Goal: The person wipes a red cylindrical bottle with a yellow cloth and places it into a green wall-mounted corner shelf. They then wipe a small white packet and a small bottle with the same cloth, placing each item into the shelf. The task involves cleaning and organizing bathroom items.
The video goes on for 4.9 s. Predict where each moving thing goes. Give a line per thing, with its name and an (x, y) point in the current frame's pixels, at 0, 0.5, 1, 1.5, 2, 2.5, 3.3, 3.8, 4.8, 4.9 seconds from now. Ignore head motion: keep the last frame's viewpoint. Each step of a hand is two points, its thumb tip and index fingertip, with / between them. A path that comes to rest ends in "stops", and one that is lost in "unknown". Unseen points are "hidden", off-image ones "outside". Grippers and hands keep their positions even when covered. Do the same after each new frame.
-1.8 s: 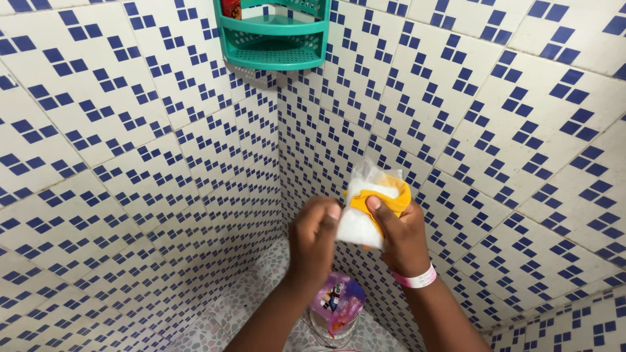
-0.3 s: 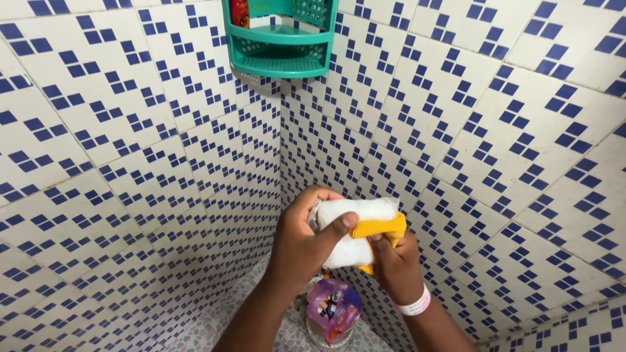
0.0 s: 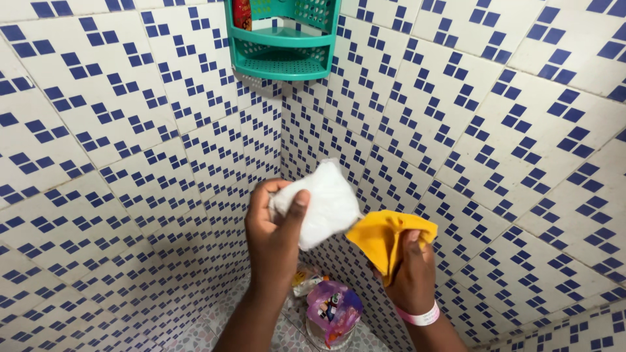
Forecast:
small clear packet with white contents: (321, 205) (359, 221) (326, 218) (344, 236) (295, 205) (287, 226) (278, 148) (273, 116) (304, 92) (303, 91)
yellow cloth: (385, 238) (375, 251) (387, 246) (393, 235) (368, 231) (333, 239) (305, 175) (304, 156) (337, 113) (335, 114)
left hand: (303, 196)/(295, 191) (350, 237)/(335, 223) (312, 216)/(300, 209) (319, 229)/(324, 233) (258, 194)/(266, 201) (276, 192)/(278, 191) (259, 159)/(264, 155) (285, 146)/(276, 131) (291, 100)/(289, 97) (291, 97)/(290, 93)
right hand: (419, 236)/(387, 236) (358, 245)/(357, 232) (389, 250)/(383, 228) (369, 241)/(368, 229) (357, 236)/(355, 219) (316, 231)/(313, 207) (287, 163)/(294, 161) (289, 145)/(287, 134) (323, 103)/(322, 105) (322, 104)/(322, 104)

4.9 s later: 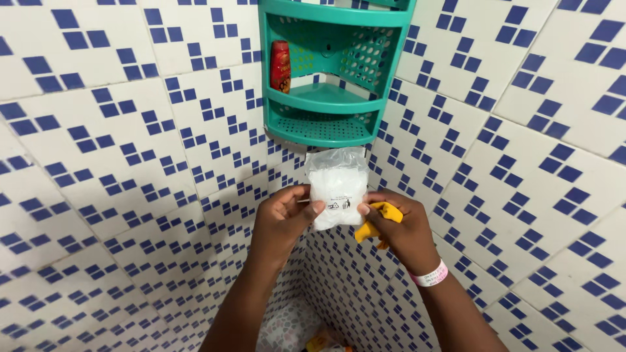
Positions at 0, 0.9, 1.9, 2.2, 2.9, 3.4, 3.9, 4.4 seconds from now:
small clear packet with white contents: (337, 189) (339, 67) (329, 60) (325, 52) stops
yellow cloth: (379, 220) (378, 102) (349, 84) (349, 79) (341, 89) stops
left hand: (322, 203)/(321, 188) (324, 86)/(321, 81) (320, 73)/(317, 69) (316, 68)/(314, 63) (324, 87)/(321, 84) (325, 86)/(317, 60) (324, 89)/(319, 61) (327, 90)/(318, 65)
right hand: (361, 209)/(361, 201) (362, 90)/(368, 86) (342, 87)/(346, 75) (340, 79)/(341, 66) (338, 102)/(332, 70) (339, 102)/(333, 61) stops

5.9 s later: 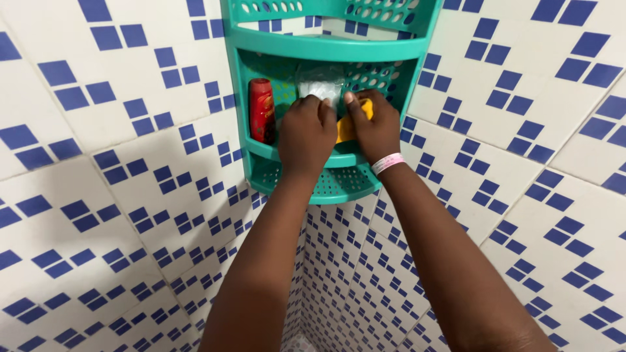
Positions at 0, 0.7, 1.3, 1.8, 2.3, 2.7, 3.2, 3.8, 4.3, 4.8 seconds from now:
small clear packet with white contents: (319, 88) (311, 108) stops
yellow cloth: (353, 121) (371, 147) (395, 191) (417, 249) (477, 318) outside outside outside outside outside
left hand: (326, 103)/(321, 112) (352, 150)/(354, 129) (371, 170)/(377, 158) (378, 182)/(399, 174) (427, 300)/(463, 228) outside/(479, 308) outside outside outside outside
right hand: (347, 98)/(353, 101) (379, 92)/(352, 111) (414, 159)/(378, 148) (437, 256)/(416, 221) (539, 337)/(479, 243) outside/(519, 316) outside/(476, 333) outside outside outside

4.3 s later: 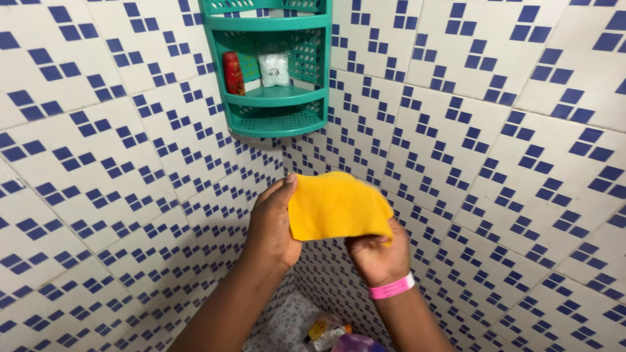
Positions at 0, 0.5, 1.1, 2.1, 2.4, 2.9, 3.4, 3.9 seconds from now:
yellow cloth: (337, 207) (392, 230) (416, 247) (425, 275) (426, 278) (410, 290) (411, 301) (421, 298)
left hand: (289, 176)/(305, 178) (370, 211)/(366, 202) (393, 245)/(373, 218) (390, 256)/(395, 252) (380, 260)/(389, 255) (378, 273)/(381, 262) (370, 280)/(379, 273) (380, 280)/(389, 280)
right hand: (380, 207)/(366, 194) (425, 215)/(397, 205) (440, 232)/(411, 215) (443, 255)/(415, 242) (456, 258)/(429, 248) (450, 269)/(421, 261) (448, 285)/(420, 271) (457, 280)/(428, 269)

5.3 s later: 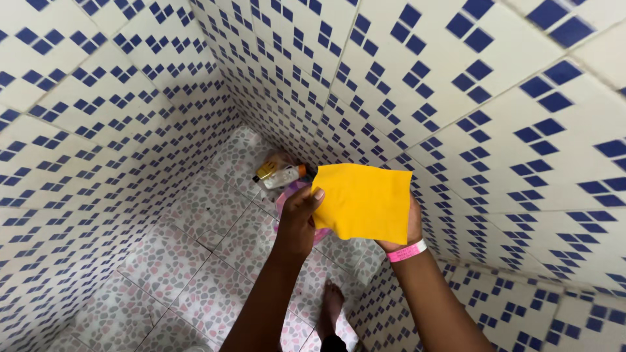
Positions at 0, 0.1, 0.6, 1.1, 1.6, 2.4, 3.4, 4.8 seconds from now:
yellow cloth: (363, 202) (365, 199) (367, 190) (369, 195) (367, 198) (376, 200) (397, 194) hidden
small amber bottle with white cap: hidden hidden hidden hidden hidden (328, 217) (354, 203) hidden
purple plastic bag: (293, 207) (293, 207) (306, 222) (310, 227) (308, 216) (312, 222) stops
left hand: (318, 190)/(332, 189) (316, 189)/(333, 187) (321, 237)/(327, 237) (322, 223)/(313, 214) (326, 203)/(317, 192) (334, 218)/(325, 213) (350, 208)/(341, 188) unknown
right hand: (400, 181)/(375, 171) (399, 178)/(375, 168) (396, 172)/(375, 164) (392, 178)/(373, 170) (392, 180)/(372, 172) (403, 183)/(384, 175) (439, 178)/(397, 159) unknown

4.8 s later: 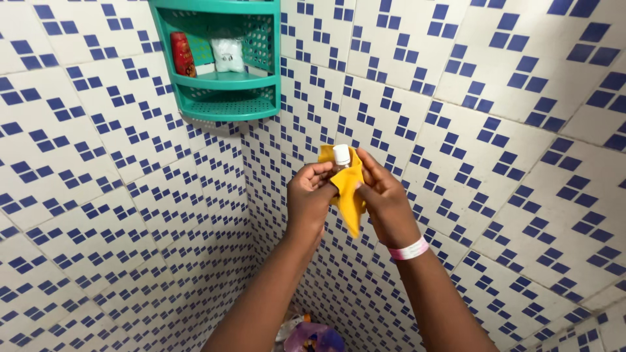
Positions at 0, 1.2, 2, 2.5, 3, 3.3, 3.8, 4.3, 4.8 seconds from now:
yellow cloth: (348, 191) (351, 180) (339, 174) (356, 202) (344, 162) (349, 160) (369, 138) (377, 160) (372, 148)
small amber bottle with white cap: (342, 168) (346, 153) (337, 137) (341, 151) (341, 131) (356, 124) (344, 177) (357, 201) (344, 189)
left hand: (340, 177)/(335, 163) (350, 148)/(341, 143) (350, 130)/(328, 137) (351, 150)/(347, 132) (364, 123)/(320, 140) (348, 98)/(335, 123) (330, 161)/(334, 153) (351, 194)/(359, 189) (340, 207)/(323, 186)
right hand: (357, 185)/(358, 151) (338, 181)/(348, 160) (324, 173)/(330, 147) (357, 193)/(329, 165) (321, 157)/(337, 145) (347, 136)/(343, 129) (368, 122)/(362, 116) (387, 123)/(372, 135) (365, 109)/(363, 115)

